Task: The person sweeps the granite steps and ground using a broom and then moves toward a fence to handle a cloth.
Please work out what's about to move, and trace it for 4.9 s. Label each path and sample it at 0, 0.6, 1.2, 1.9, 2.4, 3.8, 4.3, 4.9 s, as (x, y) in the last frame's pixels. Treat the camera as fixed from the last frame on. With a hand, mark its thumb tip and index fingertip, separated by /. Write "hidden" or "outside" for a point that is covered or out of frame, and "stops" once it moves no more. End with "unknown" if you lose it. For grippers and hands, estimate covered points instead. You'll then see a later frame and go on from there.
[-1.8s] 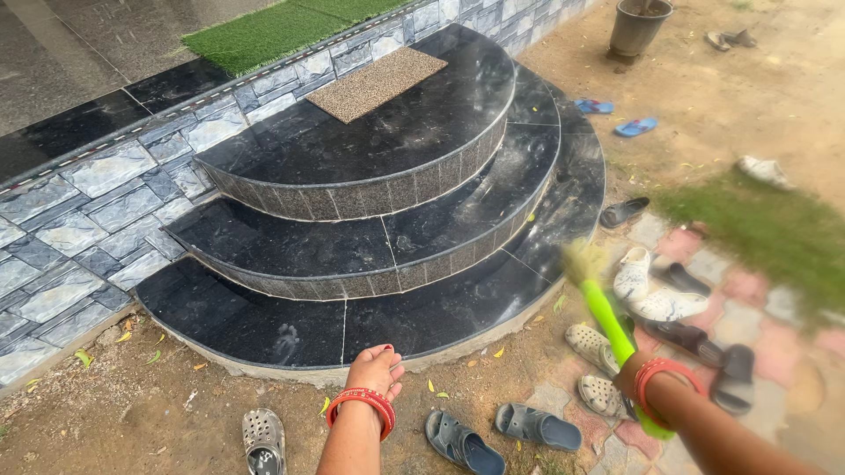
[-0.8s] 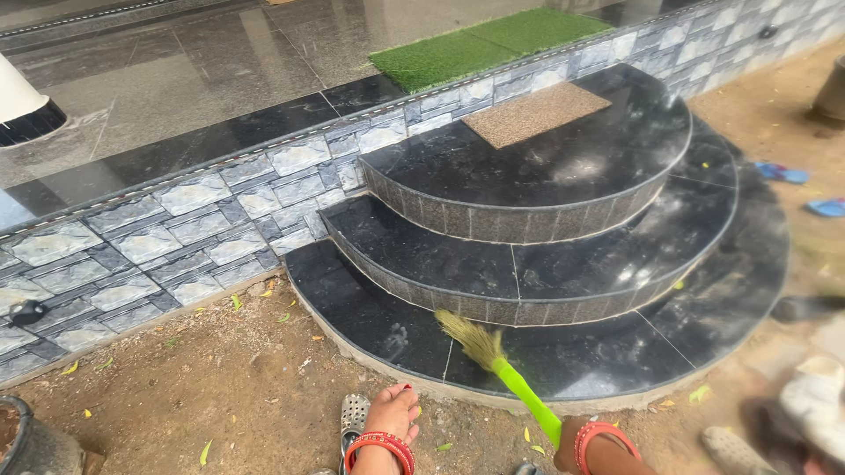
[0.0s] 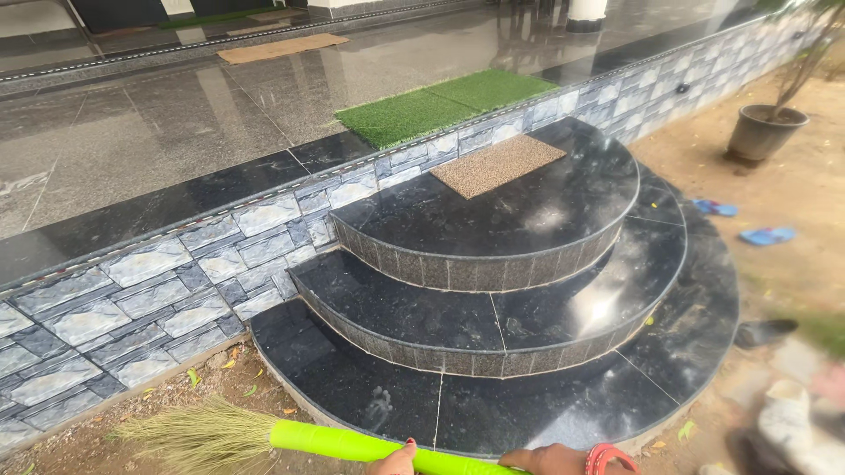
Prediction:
grass broom with green handle: (346, 445) (387, 334) (357, 293) (321, 275) (393, 308) (461, 382) (594, 372) (455, 366)
left hand: (414, 426)/(402, 431) (400, 371)/(394, 373) (353, 324)/(353, 325) (305, 327)/(308, 327) (343, 323)/(346, 325) (398, 339)/(403, 338) (409, 335)/(414, 336) (400, 359)/(404, 362)
right hand: (534, 472)/(523, 439) (490, 385)/(476, 363) (387, 332)/(393, 323) (318, 296)/(323, 301) (397, 337)/(400, 344) (494, 432)/(490, 436) (585, 404)/(590, 411) (482, 451)/(492, 431)

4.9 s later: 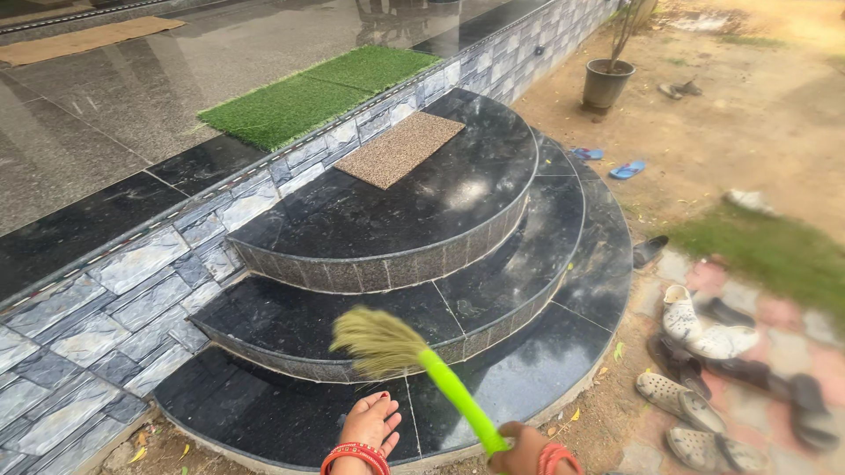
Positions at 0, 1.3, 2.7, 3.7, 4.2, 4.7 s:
grass broom with green handle: (446, 383) (356, 347) (299, 425) (309, 423) (512, 429) (606, 448)
left hand: (385, 395)/(388, 395) (339, 382)/(337, 379) outside outside outside outside
right hand: (505, 465)/(504, 437) (469, 432)/(477, 395) (374, 466)/(371, 443) (390, 451)/(394, 446) (614, 471)/(615, 473) outside

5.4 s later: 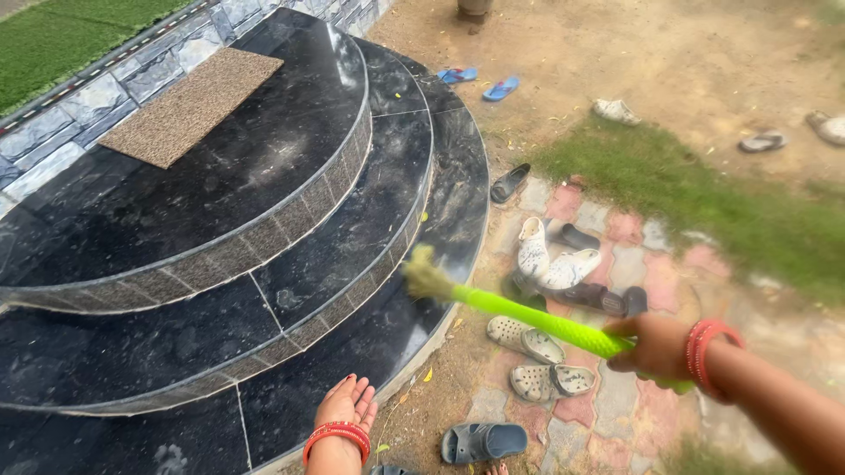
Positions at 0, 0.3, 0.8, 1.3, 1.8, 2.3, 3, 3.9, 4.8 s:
grass broom with green handle: (508, 309) (450, 346) (535, 226) (512, 255) (553, 220) (589, 139) (525, 186) (570, 142) (571, 151)
left hand: (349, 378)/(353, 375) (385, 345)/(387, 345) (430, 299)/(432, 302) (526, 241)/(520, 256) (506, 241)/(500, 245) (503, 220)/(499, 226) (486, 210)/(478, 215) (542, 159)/(534, 165) (535, 154)/(528, 160)
right hand: (611, 370)/(601, 345) (586, 362)/(566, 337) (630, 257)/(617, 236) (688, 203)/(652, 193) (649, 228)/(626, 215) (695, 138)/(665, 130) (592, 187)/(584, 191) (632, 141)/(619, 143) (637, 138)/(625, 138)

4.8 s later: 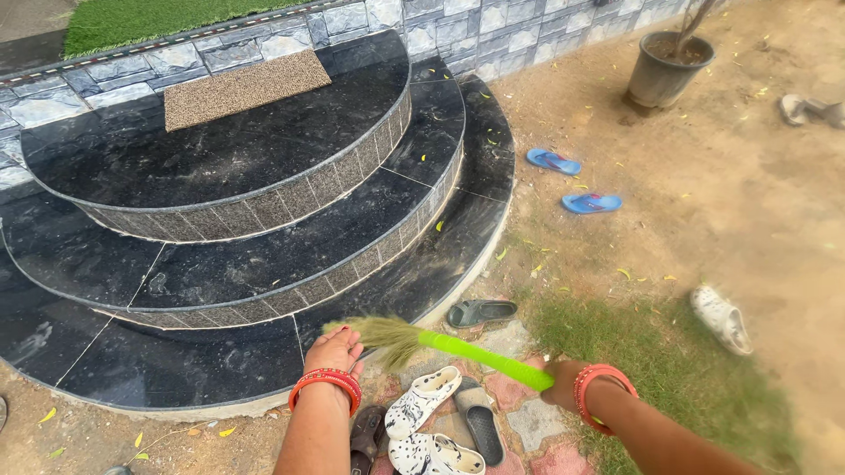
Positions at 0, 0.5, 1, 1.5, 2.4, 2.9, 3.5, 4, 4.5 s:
grass broom with green handle: (456, 347) (543, 274) (507, 292) (327, 368) (472, 289) (503, 260) (551, 158) (571, 115) (602, 90)
left hand: (347, 328)/(349, 327) (371, 318)/(375, 315) (366, 322)/(371, 321) (274, 374)/(279, 372) (437, 293)/(437, 295) (511, 253)/(515, 257) (552, 161)/(551, 169) (562, 122)/(559, 131) (594, 97)/(590, 105)
right hand: (546, 399)/(548, 384) (597, 344)/(613, 345) (606, 358)/(606, 326) (445, 396)/(435, 361) (594, 342)/(583, 313) (694, 276)/(666, 244) (665, 163)/(668, 149) (691, 116)/(690, 104) (711, 89)/(703, 81)

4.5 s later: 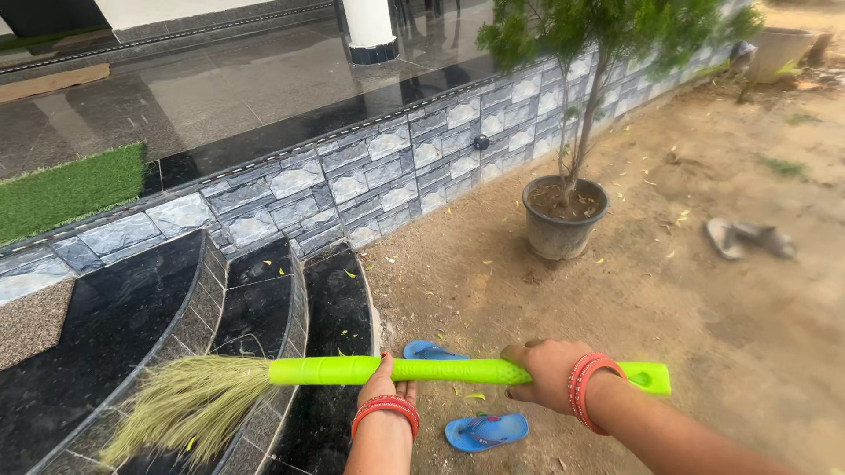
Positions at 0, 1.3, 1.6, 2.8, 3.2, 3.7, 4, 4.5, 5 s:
grass broom with green handle: (370, 369) (370, 191) (359, 203) (363, 198) (359, 226) (377, 238) (371, 241) (386, 251) (395, 242)
left hand: (383, 354)/(386, 357) (325, 257)/(327, 259) (336, 250)/(336, 251) (336, 245)/(335, 246) (336, 255)/(334, 256) (337, 267)/(336, 268) (330, 284)/(327, 284) (331, 278)/(330, 279) (330, 258)/(327, 259)
right hand: (513, 397)/(509, 364) (410, 200)/(413, 201) (388, 215)/(390, 217) (396, 211)/(391, 211) (412, 206)/(390, 211) (427, 233)/(406, 237) (425, 201)/(393, 204) (442, 238)/(430, 239) (433, 213)/(431, 219)

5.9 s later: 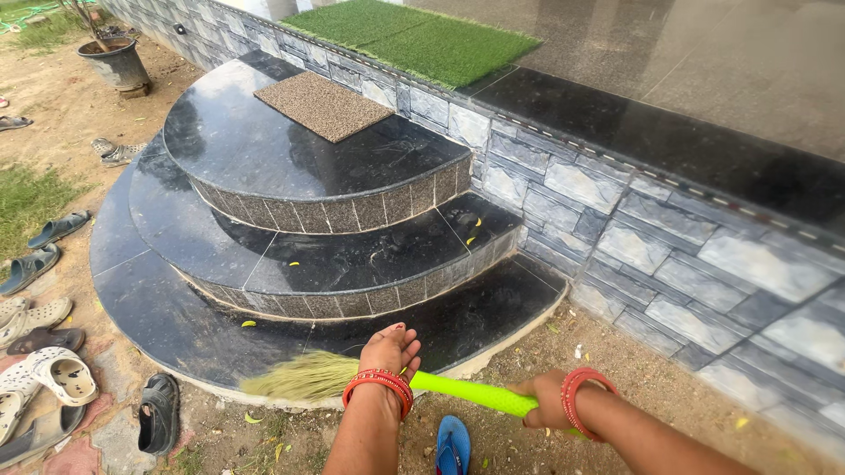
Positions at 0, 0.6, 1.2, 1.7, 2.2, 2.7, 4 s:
grass broom with green handle: (429, 383) (566, 304) (448, 370) (575, 290) (611, 321) (571, 342) (578, 348)
left hand: (399, 329)/(404, 326) (416, 314)/(420, 313) (423, 299)/(429, 297) (458, 297)/(463, 297) (481, 305)/(485, 303) (475, 303)/(478, 303) (457, 283)/(462, 283)
right hand: (530, 427)/(510, 391) (584, 372)/(599, 365) (552, 409)/(536, 380) (578, 350)/(591, 356) (577, 347)/(578, 361) (562, 385)/(564, 398) (593, 412)/(618, 408)

